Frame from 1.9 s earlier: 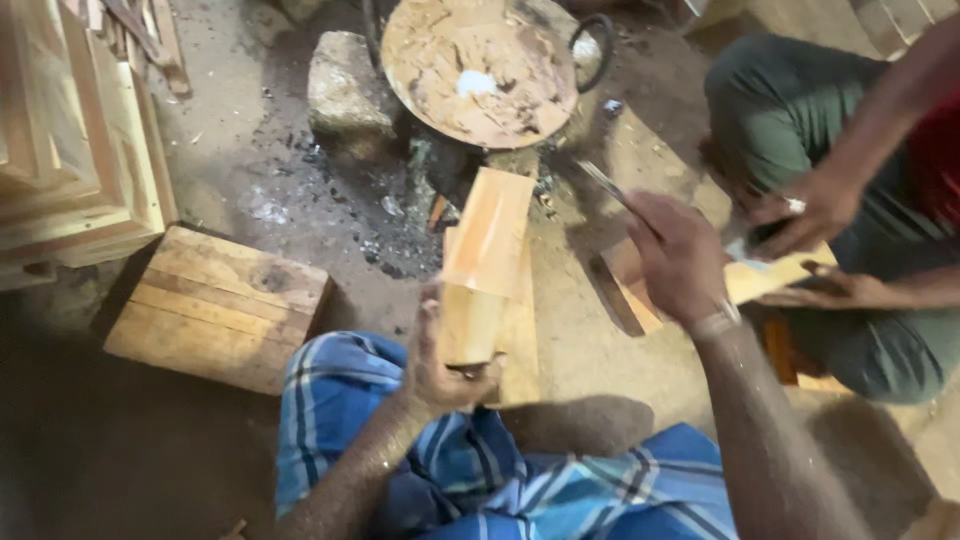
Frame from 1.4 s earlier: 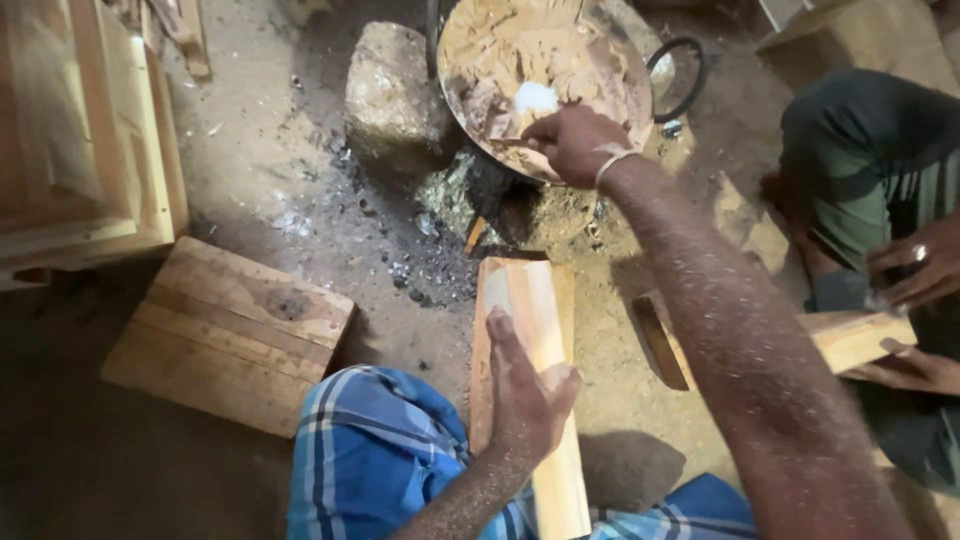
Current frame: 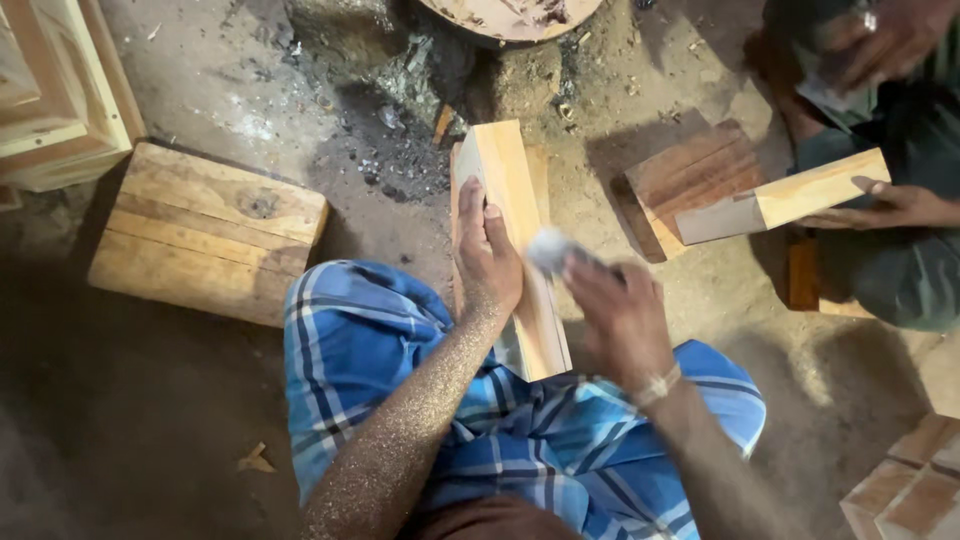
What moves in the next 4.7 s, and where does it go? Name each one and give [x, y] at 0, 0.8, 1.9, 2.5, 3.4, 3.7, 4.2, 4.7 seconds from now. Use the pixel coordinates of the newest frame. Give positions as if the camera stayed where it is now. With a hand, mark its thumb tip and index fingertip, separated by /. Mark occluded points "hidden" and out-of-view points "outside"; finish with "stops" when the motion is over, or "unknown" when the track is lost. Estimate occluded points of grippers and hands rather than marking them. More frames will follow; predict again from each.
putty knife with black handle: [570, 260] [597, 384] [601, 389] [706, 146] [598, 88] [549, 184] [570, 205] [602, 348]
left hand: [490, 211]/[477, 184] [481, 202]/[475, 177] [495, 201]/[467, 179] [568, 263]/[577, 248] [467, 281]/[486, 223] [475, 257]/[493, 206] [479, 252]/[493, 204] [483, 253]/[483, 200]
right hand: [592, 300]/[566, 267] [619, 430]/[590, 390] [629, 438]/[599, 401] [710, 208]/[717, 169] [607, 131]/[601, 96] [558, 221]/[555, 188] [593, 250]/[565, 223] [607, 375]/[598, 351]

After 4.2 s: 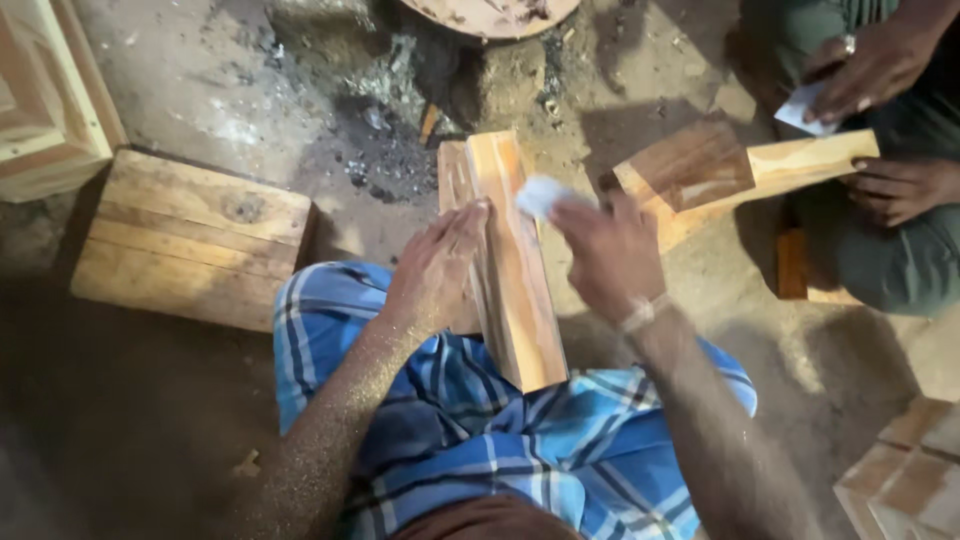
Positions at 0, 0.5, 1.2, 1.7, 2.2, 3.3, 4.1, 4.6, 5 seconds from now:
putty knife with black handle: [558, 202] [594, 346] [633, 372] [530, 9] [513, 22] [639, 248] [711, 348] [584, 185] [602, 180]
shallow wooden box: [510, 262] [512, 255] [508, 259] [532, 190] [564, 277] [576, 261] [547, 255] [541, 247] [552, 248]
left hand: [467, 252]/[480, 203] [472, 253]/[470, 199] [528, 173]/[468, 100] [564, 274]/[530, 242] [625, 367]/[616, 365] [595, 389]/[550, 253] [555, 292]/[618, 251] [541, 345]/[563, 281] [555, 353]/[560, 278]
right hand: [583, 247]/[553, 221] [600, 374]/[590, 349] [636, 410]/[634, 382] [554, 39]/[541, 19] [522, 13]/[515, 18] [690, 316]/[647, 269] [703, 386]/[713, 346] [617, 231]/[609, 195] [661, 241]/[614, 202]

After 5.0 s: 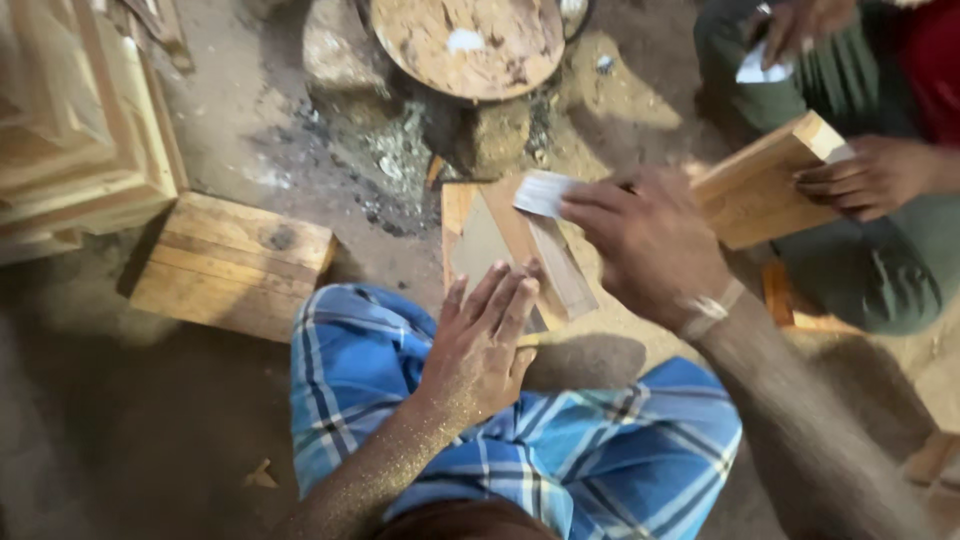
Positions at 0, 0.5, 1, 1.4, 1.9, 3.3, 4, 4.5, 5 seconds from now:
putty knife with black handle: [558, 197] [588, 298] [632, 352] [685, 391] [710, 407] hidden hidden [639, 375] [638, 384]
shallow wooden box: [522, 255] [522, 250] [524, 254] [430, 202] [590, 351] hidden hidden hidden hidden
left hand: [530, 351]/[526, 277] [537, 353]/[517, 266] [509, 323]/[519, 264] [441, 257]/[376, 211] [501, 387]/[520, 365] [504, 375]/[518, 356] unknown
right hand: [610, 245]/[569, 214] [627, 346]/[618, 309] [659, 406]/[621, 356] [675, 409]/[683, 372] [676, 471]/[711, 410] unknown

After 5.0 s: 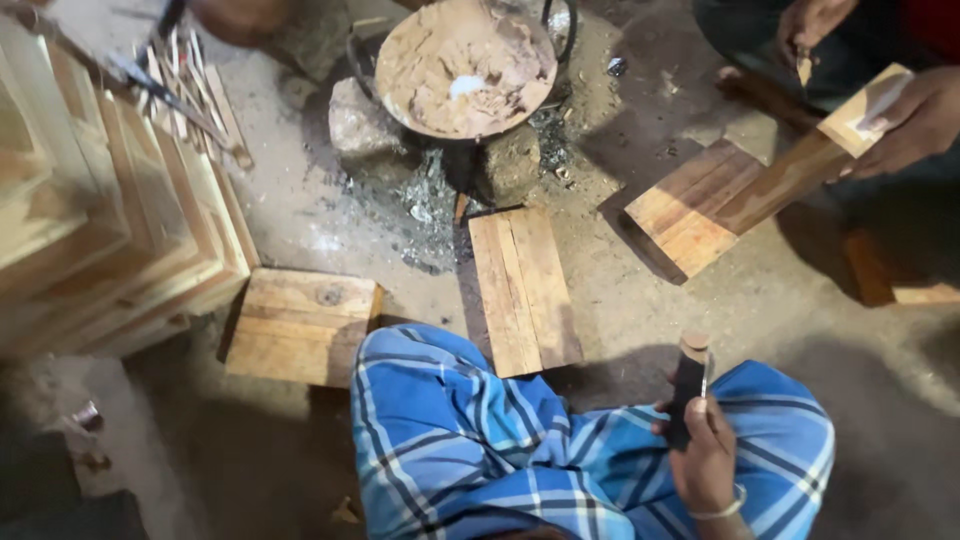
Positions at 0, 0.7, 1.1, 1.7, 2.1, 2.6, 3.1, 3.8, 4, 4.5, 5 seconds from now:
putty knife with black handle: [689, 387] [700, 404] [611, 210] [483, 117] [595, 227] [530, 360] [529, 349] [591, 282] [593, 259] [620, 229] [584, 293]
shallow wooden box with pale slatted face: hidden [538, 292] [561, 297] [564, 302] [564, 303] [575, 284] [571, 283] [565, 297] [561, 298] [560, 307] [564, 297]
left hand: [151, 239]/[122, 213] [501, 287]/[497, 282] [538, 319]/[512, 265] [526, 314]/[522, 281] [525, 304]/[527, 287] [524, 294]/[525, 282] [523, 295]/[523, 282] [518, 305]/[518, 288] stops
right hand: [696, 398]/[680, 375] [728, 421]/[698, 394] [636, 245]/[632, 224] [505, 125]/[501, 124] [609, 232]/[593, 214] [547, 392]/[533, 361] [544, 380]/[531, 351] [608, 302]/[597, 283] [610, 281]/[601, 259] [634, 259]/[630, 234] [581, 313]/[608, 298]

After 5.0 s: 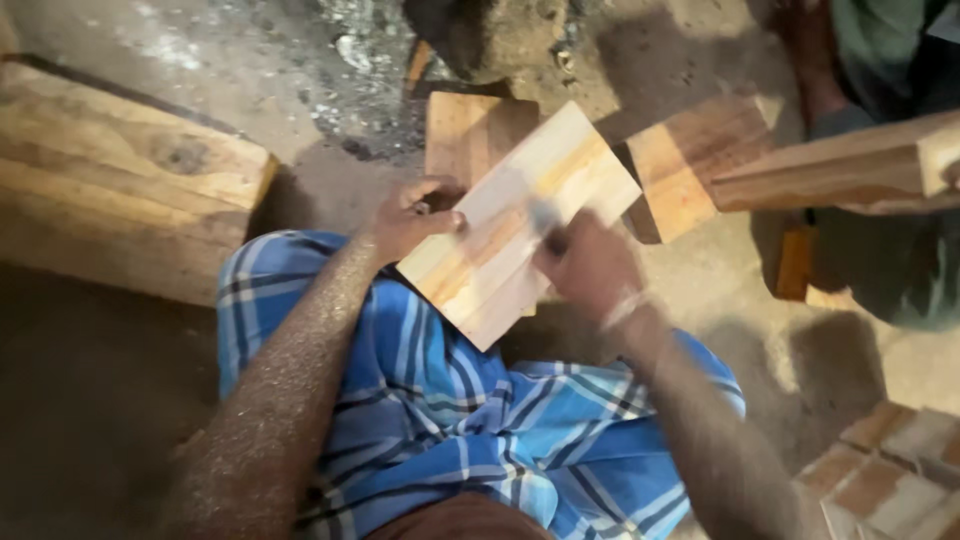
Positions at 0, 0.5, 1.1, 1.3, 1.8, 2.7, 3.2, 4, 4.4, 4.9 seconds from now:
putty knife with black handle: [547, 228] [527, 274] outside outside [628, 232] [508, 303] [548, 264] [606, 219] [629, 191] [460, 337]
left hand: [461, 222]/[461, 199] [467, 219]/[466, 193] [476, 215]/[477, 189] [478, 213]/[479, 183] [469, 205]/[458, 181] [470, 194]/[447, 170] [467, 203]/[446, 189] [460, 206]/[434, 171] [461, 203]/[435, 171] [462, 204]/[442, 176]
right hand: [541, 252]/[571, 239] [511, 294]/[536, 279] outside outside [647, 259]/[625, 222] [514, 332]/[514, 308] [559, 293]/[554, 268] [614, 252]/[610, 227] [629, 217]/[638, 193] [451, 374]/[468, 341]

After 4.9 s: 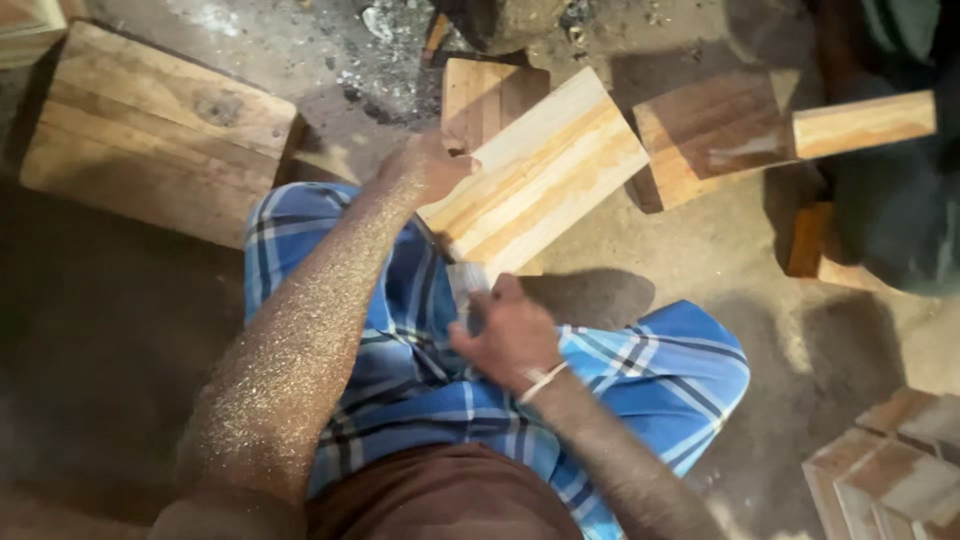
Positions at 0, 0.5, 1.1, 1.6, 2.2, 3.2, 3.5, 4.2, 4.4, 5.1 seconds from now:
putty knife with black handle: [471, 297] [675, 90] outside [616, 63] [557, 40] [575, 191] [596, 326] [580, 96] [566, 112] [630, 331]
shallow wooden box with pale slatted face: [534, 175] [519, 217] [522, 172] [523, 173] [520, 177] [519, 165] stops
left hand: [476, 172]/[458, 148] [470, 222]/[453, 185] [579, 260]/[514, 171] [548, 234]/[508, 173] [518, 232]/[490, 175] [510, 227]/[489, 175] [510, 228]/[492, 178] [507, 229]/[487, 181] [508, 230]/[489, 184] [551, 176]/[523, 69]
right hand: [461, 331]/[478, 302] [685, 125]/[685, 97] outside [617, 103]/[606, 70] [572, 92]/[563, 63] [594, 247]/[583, 222] [603, 370]/[597, 346] [573, 143]/[578, 109] [592, 174]/[578, 145] [623, 375]/[633, 351]

